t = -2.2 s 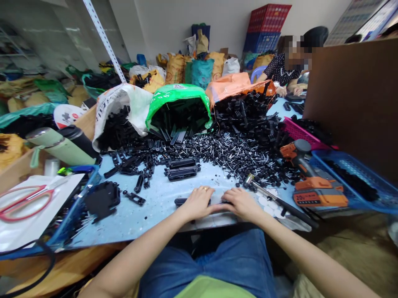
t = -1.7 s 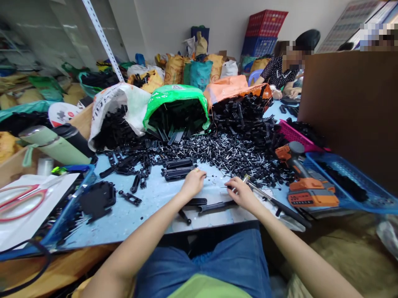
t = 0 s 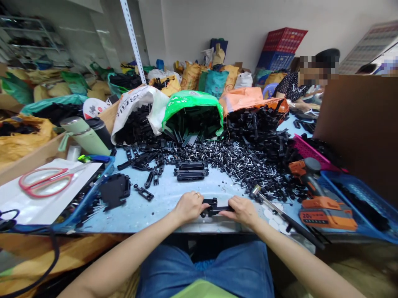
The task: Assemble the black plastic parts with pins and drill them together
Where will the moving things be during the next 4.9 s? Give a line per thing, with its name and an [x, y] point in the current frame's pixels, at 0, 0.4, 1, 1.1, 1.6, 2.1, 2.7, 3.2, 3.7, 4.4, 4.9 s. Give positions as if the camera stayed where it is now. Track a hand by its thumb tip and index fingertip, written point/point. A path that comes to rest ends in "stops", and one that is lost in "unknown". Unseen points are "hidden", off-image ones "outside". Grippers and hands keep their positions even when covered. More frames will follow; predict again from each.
black-handled hammer: [283, 215] [283, 215] [276, 213] [272, 210] [246, 196] [254, 196] [258, 203] stops
flat black plastic base with hinged link: [203, 203] [200, 205] [199, 198] [198, 197] [198, 197] [199, 198] [198, 197] [199, 198] [199, 198] [221, 212] [192, 183]
long forked black plastic arm: [223, 210] [220, 211] [222, 201] [223, 201] [222, 200] [222, 201] [216, 202] [216, 203] [217, 202] [224, 214] [194, 185]
left hand: [209, 206]/[203, 203] [201, 206]/[201, 197] [197, 201]/[204, 194] [197, 201]/[204, 194] [197, 202]/[204, 194] [201, 202]/[204, 194] [199, 201]/[204, 194] [199, 202]/[204, 194] [203, 204]/[204, 194] [212, 225]/[216, 197] [192, 175]/[187, 165]
right hand: [223, 214]/[232, 210] [232, 203]/[234, 197] [269, 206]/[274, 213] [265, 203]/[269, 214] [239, 198]/[241, 210] [249, 189]/[253, 195] [212, 194]/[212, 199] [215, 195]/[213, 198] [218, 202]/[223, 197] [206, 189]/[201, 183] [187, 145]/[184, 145]

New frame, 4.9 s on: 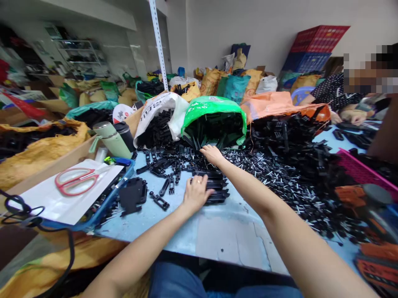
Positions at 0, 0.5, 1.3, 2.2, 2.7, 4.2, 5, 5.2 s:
flat black plastic base: hidden [210, 147] [240, 242] [227, 215] [231, 215] [221, 224] [215, 229] [218, 226]
short black plastic link: hidden [175, 164] [201, 208] [220, 218] [226, 216] [211, 249] hidden hidden
left hand: [210, 188]/[205, 176] [181, 163]/[176, 161] [202, 210]/[202, 200] [218, 219]/[221, 207] [220, 217]/[227, 205] [214, 222]/[221, 216] [236, 218]/[234, 215] [230, 233]/[232, 224]
right hand: [205, 153]/[202, 153] [218, 148]/[216, 145] [245, 252]/[240, 229] [230, 219]/[222, 202] [230, 221]/[226, 200] [293, 173]/[288, 169] [243, 231]/[247, 223] [247, 232]/[253, 228]

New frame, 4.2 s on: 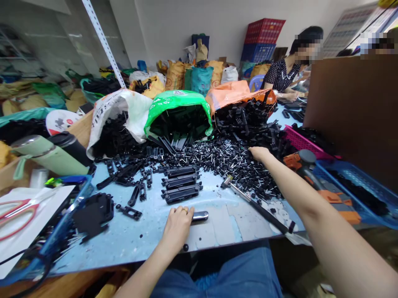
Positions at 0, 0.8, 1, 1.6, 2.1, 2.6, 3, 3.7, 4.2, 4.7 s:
flat black plastic base: [194, 217] [187, 224] [190, 221] [185, 224] [184, 228] [202, 223] [202, 223] [192, 223] [199, 221] [194, 224]
long forked black plastic arm: hidden [218, 216] [221, 214] [214, 235] [212, 232] [224, 232] [224, 236] [224, 236] [221, 229] [218, 227]
left hand: [188, 217]/[195, 209] [205, 208]/[205, 205] [204, 222]/[205, 214] [205, 227]/[203, 214] [211, 238]/[202, 222] [220, 174]/[220, 172] [205, 177]/[209, 176] [169, 218]/[178, 218] [204, 239]/[201, 214] [207, 240]/[206, 215]
right hand: [253, 153]/[249, 151] [215, 217]/[218, 208] [220, 217]/[225, 211] [214, 235]/[219, 228] [214, 231]/[218, 225] [226, 217]/[226, 213] [232, 171]/[230, 170] [214, 216]/[211, 213] [217, 233]/[211, 217] [219, 229]/[210, 215]

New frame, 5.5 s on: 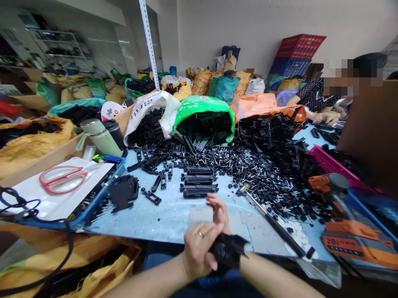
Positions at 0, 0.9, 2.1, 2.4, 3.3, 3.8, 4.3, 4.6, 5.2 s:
flat black plastic base: [228, 249] [195, 204] stops
long forked black plastic arm: [232, 251] [195, 207] stops
flat black plastic base: hidden [204, 153] [221, 214] [220, 219] [215, 225] [206, 225] stops
short black plastic link: hidden [158, 176] [220, 216] [222, 217] hidden hidden [221, 251] stops
long forked black plastic arm: hidden hidden hidden hidden hidden [279, 204] [270, 225] [261, 226] [248, 243]
left hand: [214, 259]/[222, 223] [156, 182]/[157, 181] [213, 217]/[215, 204] [212, 214]/[216, 202] [212, 227]/[225, 220] [224, 208]/[224, 193] [232, 205]/[236, 204] [218, 228]/[221, 221] [230, 253]/[222, 223]
right hand: [210, 203]/[203, 195] [198, 163]/[197, 159] [223, 223]/[217, 204] [217, 225]/[217, 203] unknown

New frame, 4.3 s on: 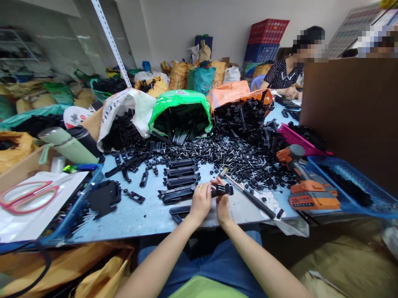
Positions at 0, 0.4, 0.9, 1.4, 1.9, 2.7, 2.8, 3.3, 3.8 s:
flat black plastic base: [183, 210] [188, 208] [186, 209] [185, 210] [200, 207] stops
long forked black plastic arm: [218, 190] [210, 193] [209, 212] [207, 208] [217, 210] stops
left hand: [210, 188]/[214, 186] [200, 211]/[203, 204] [211, 229]/[203, 205] [208, 222]/[202, 208] [214, 170]/[215, 172] [180, 203]/[179, 207] [181, 204]/[180, 206] [181, 209]/[184, 201] [211, 218]/[207, 204]
right hand: [223, 191]/[215, 178] [215, 203]/[214, 197] [214, 221]/[218, 217] [213, 216]/[217, 213] [221, 200]/[220, 196] [213, 173]/[210, 171] [213, 179]/[211, 178] [211, 203]/[210, 204] [217, 215]/[211, 201]

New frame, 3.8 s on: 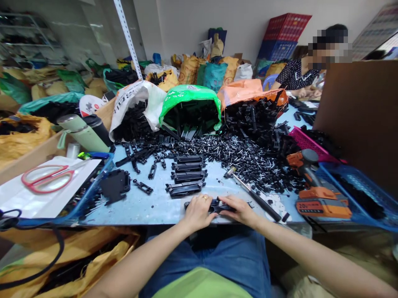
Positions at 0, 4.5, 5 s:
orange cordless drill: [315, 184] [197, 167] [210, 157]
flat black plastic base: [203, 204] [171, 203] hidden
long forked black plastic arm: [228, 208] [158, 205] hidden
left hand: [217, 215]/[214, 201] [201, 195]/[193, 179] [199, 195]/[192, 179]
right hand: [224, 213]/[218, 198] [175, 186]/[177, 185] unknown

